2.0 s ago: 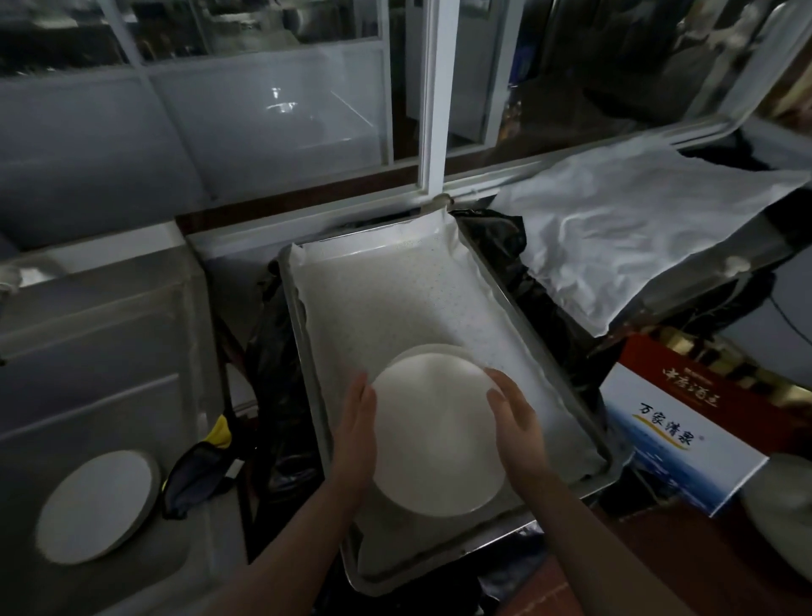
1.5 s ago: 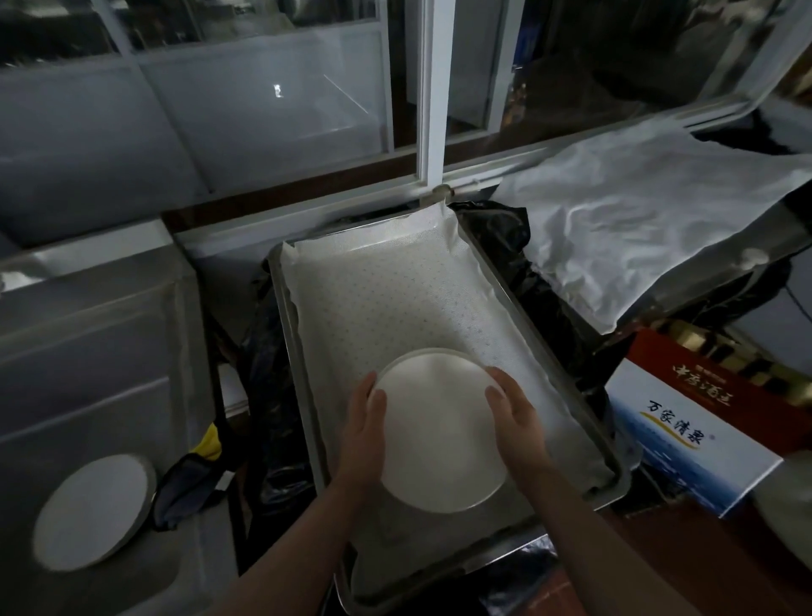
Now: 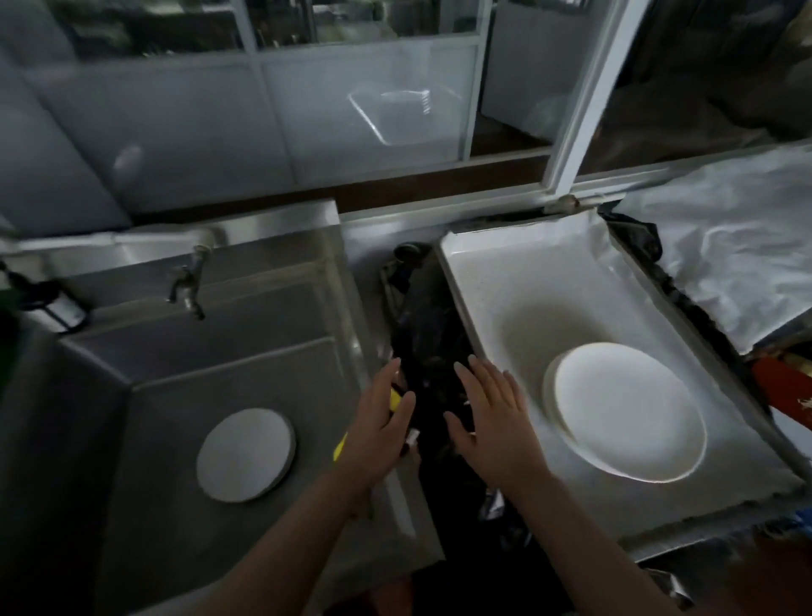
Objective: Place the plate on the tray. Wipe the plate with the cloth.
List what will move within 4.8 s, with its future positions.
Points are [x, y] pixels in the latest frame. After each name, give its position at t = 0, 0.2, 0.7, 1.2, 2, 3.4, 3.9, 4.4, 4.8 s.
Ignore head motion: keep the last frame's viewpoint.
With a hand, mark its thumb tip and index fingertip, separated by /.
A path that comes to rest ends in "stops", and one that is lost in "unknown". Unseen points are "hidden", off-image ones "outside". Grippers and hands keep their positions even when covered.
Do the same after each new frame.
white round plate: [244, 453] [244, 453] [244, 453] [244, 453] [245, 453] [249, 490] [235, 488] [207, 457] [198, 449]
left hand: [415, 389]/[398, 361] [325, 422]/[313, 384] [188, 480]/[186, 449] [182, 489]/[185, 478] [203, 484]/[199, 498] [202, 515]/[202, 531] [186, 509]/[188, 526] [148, 479]/[149, 490] [131, 471]/[136, 477]
right hand: [449, 410]/[460, 365] [366, 426]/[382, 383] [251, 464]/[275, 426] [257, 455]/[264, 432] [284, 438]/[296, 447] [291, 480]/[293, 493] [285, 466]/[279, 476] [262, 430]/[251, 435] [254, 421]/[242, 429]

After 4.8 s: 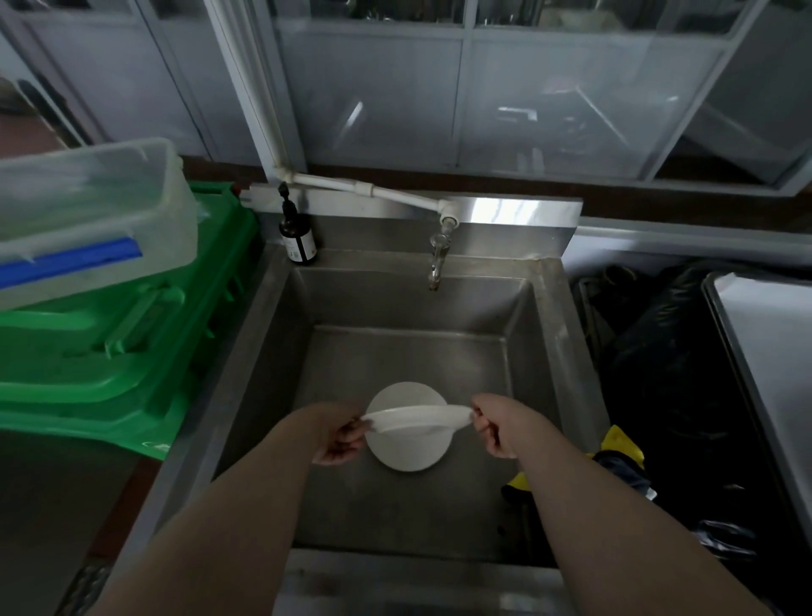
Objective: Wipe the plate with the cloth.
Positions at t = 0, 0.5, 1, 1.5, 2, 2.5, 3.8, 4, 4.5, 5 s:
white round plate: [417, 418] [420, 434] [429, 435] [440, 451] [420, 440] [403, 446] [472, 450] [496, 444] [545, 434] [563, 443]
yellow and dark gray cloth: [617, 462] [617, 462] [617, 462] [617, 462] [617, 462] [601, 476] [541, 404] [550, 398] [575, 382] [552, 375]
left hand: [354, 414]/[363, 424] [361, 430]/[367, 446] [368, 438]/[376, 445] [383, 464]/[390, 454] [375, 461]/[374, 436] [360, 466]/[358, 441] [417, 471]/[423, 439] [438, 465]/[441, 428] [496, 457]/[490, 417] [515, 458]/[522, 421]
right hand: [474, 411]/[472, 418] [478, 441]/[474, 454] [487, 454]/[478, 464] [503, 466]/[505, 488] [514, 462]/[514, 445] [541, 483]/[541, 476] [581, 402]/[556, 358] [594, 403]/[559, 364] [552, 407]/[582, 357] [550, 396]/[544, 359]

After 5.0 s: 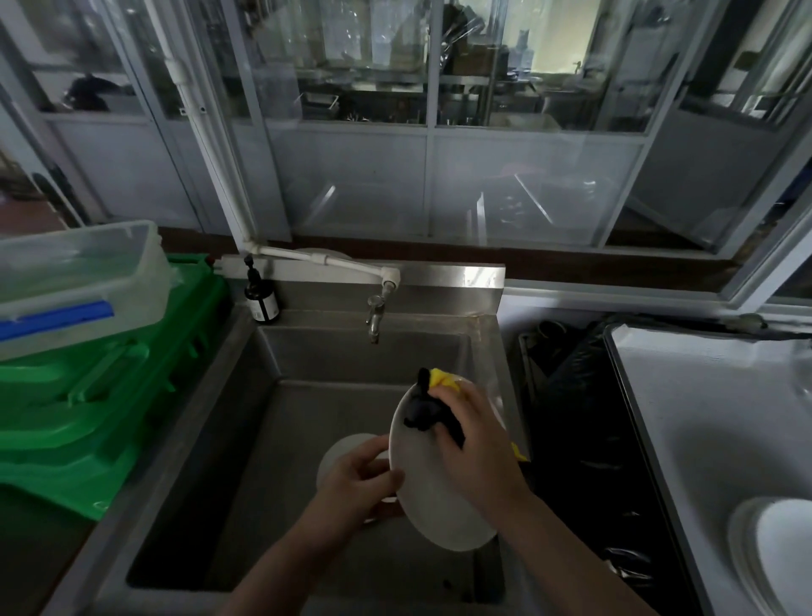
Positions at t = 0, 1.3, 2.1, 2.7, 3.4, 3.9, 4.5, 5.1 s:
white round plate: [447, 464] [443, 444] [444, 447] [437, 455] [417, 448] [401, 441] [369, 426] [364, 425]
yellow and dark gray cloth: [434, 404] [487, 416] [452, 409] [412, 467] [444, 416] [436, 420] [356, 443] [358, 448]
left hand: [404, 477]/[413, 446] [409, 470]/[407, 427] [404, 466]/[413, 429] [402, 477]/[398, 439] [383, 471]/[379, 431] [357, 467]/[365, 430] [343, 445]/[341, 412] [336, 441]/[336, 411]
right hand: [437, 424]/[429, 391] [487, 433]/[484, 403] [449, 423]/[444, 390] [416, 474]/[394, 448] [452, 428]/[434, 405] [445, 437]/[431, 414] [375, 458]/[353, 437] [381, 462]/[355, 445]

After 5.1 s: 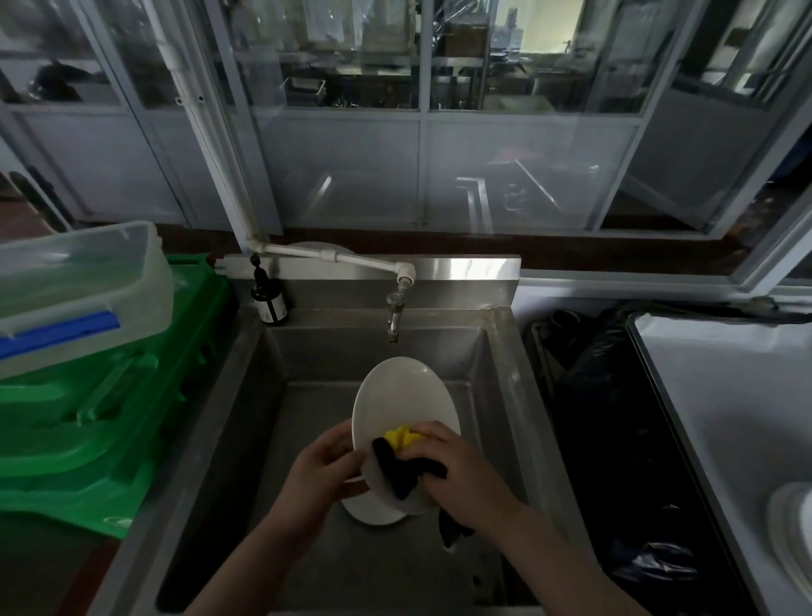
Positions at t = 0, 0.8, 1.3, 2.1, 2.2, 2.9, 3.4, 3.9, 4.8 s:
white round plate: [406, 436] [425, 470] [436, 471] [456, 469] [452, 469] [438, 468] [432, 469] [425, 467] [421, 453]
yellow and dark gray cloth: [403, 461] [472, 450] [474, 484] [470, 521] [470, 516] [491, 468] [491, 482] [473, 516] [492, 505]
left hand: [379, 454]/[373, 421] [382, 490]/[384, 455] [401, 495]/[400, 459] [422, 493]/[420, 461] [416, 490]/[414, 459] [396, 489]/[397, 457] [387, 488]/[389, 455] [382, 490]/[384, 460] [379, 483]/[381, 456]
right hand: [423, 472]/[396, 455] [477, 461]/[461, 445] [482, 491]/[457, 472] [484, 527]/[451, 513] [484, 521]/[454, 508] [504, 468]/[476, 458] [507, 473]/[480, 472] [490, 513]/[461, 502] [488, 514]/[492, 495]

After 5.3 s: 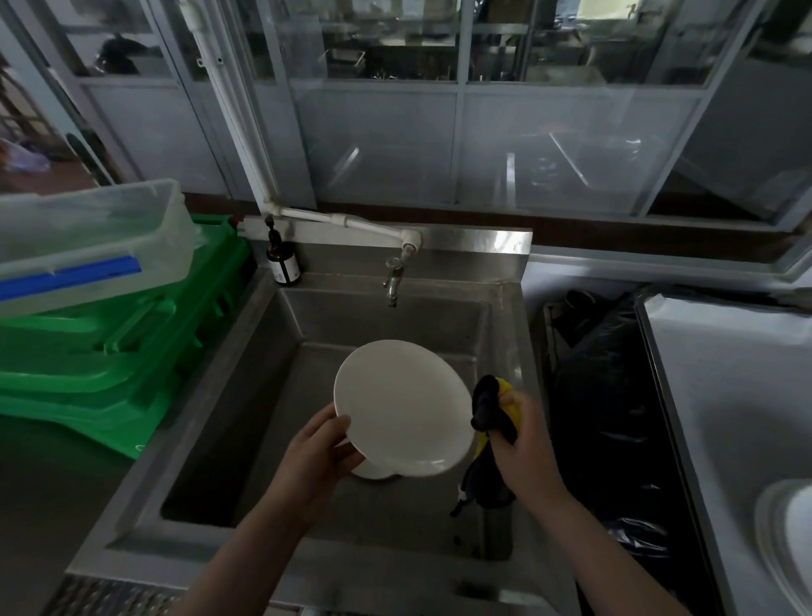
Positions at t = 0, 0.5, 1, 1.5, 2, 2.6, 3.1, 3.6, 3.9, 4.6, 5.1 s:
white round plate: [405, 408] [395, 405] [406, 409] [415, 407] [415, 406] [422, 393] [430, 386] [432, 402] [428, 421] [425, 419] [418, 425]
yellow and dark gray cloth: [490, 438] [521, 470] [522, 475] [519, 483] stops
left hand: [350, 421]/[360, 398] [341, 417]/[353, 395] [353, 417]/[364, 394] [355, 417]/[369, 403] [347, 412]/[358, 414] [351, 405]/[363, 400] [345, 395]/[362, 399] [347, 397]/[359, 393] [353, 404]/[359, 389] [358, 403]/[367, 385] [367, 400]/[368, 381]
right hand: [489, 426]/[496, 405] [548, 431]/[552, 406] [557, 437]/[564, 411] [495, 401]/[491, 398] [487, 400]/[484, 407] [499, 398]/[492, 400] [510, 383]/[496, 389] [500, 398]/[493, 400] [495, 408]/[490, 401] [492, 417]/[485, 404] [483, 428]/[473, 412]

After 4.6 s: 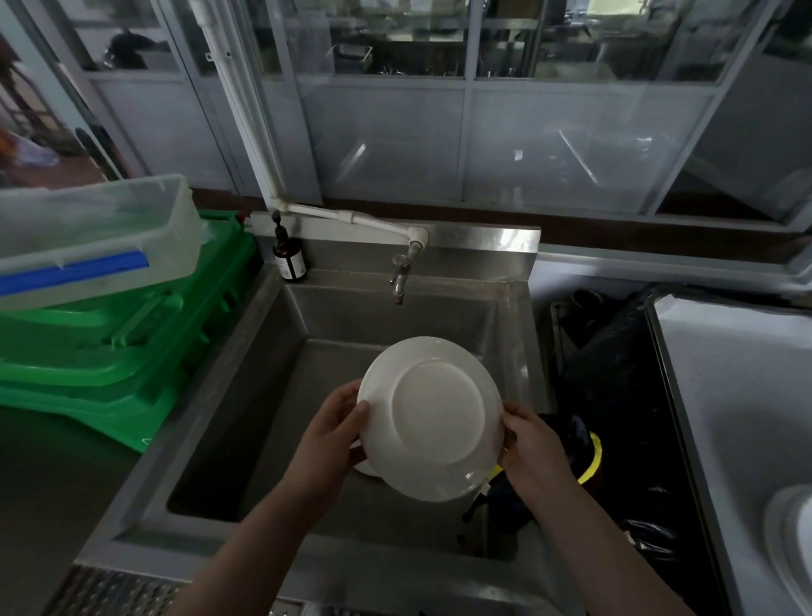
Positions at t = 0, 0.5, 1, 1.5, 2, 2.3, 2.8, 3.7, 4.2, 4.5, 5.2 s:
white round plate: [431, 418] [424, 423] [407, 434] [396, 436] [383, 433] [370, 426] [360, 409] [335, 419] [334, 383] [332, 360] [342, 373]
yellow and dark gray cloth: [558, 460] [558, 460] [558, 460] [551, 459] [544, 461] [478, 451] [452, 430] [311, 351] [400, 398] [401, 412] [363, 366]
left hand: [365, 400]/[374, 383] [374, 398]/[375, 378] [355, 405]/[372, 398] [343, 405]/[363, 401] [330, 401]/[352, 402] [315, 395]/[336, 396] [305, 372]/[332, 375] [318, 374]/[338, 376] [311, 349]/[332, 339] [301, 341]/[321, 327] [314, 354]/[337, 350]
right hand: [498, 416]/[491, 403] [490, 428]/[479, 412] [490, 471]/[492, 436] [507, 506]/[493, 451] [509, 490]/[495, 469] [494, 447]/[495, 446] [454, 385]/[455, 385] [323, 376]/[327, 368] [422, 331]/[418, 332] [433, 356]/[426, 359] [379, 328]/[378, 321]

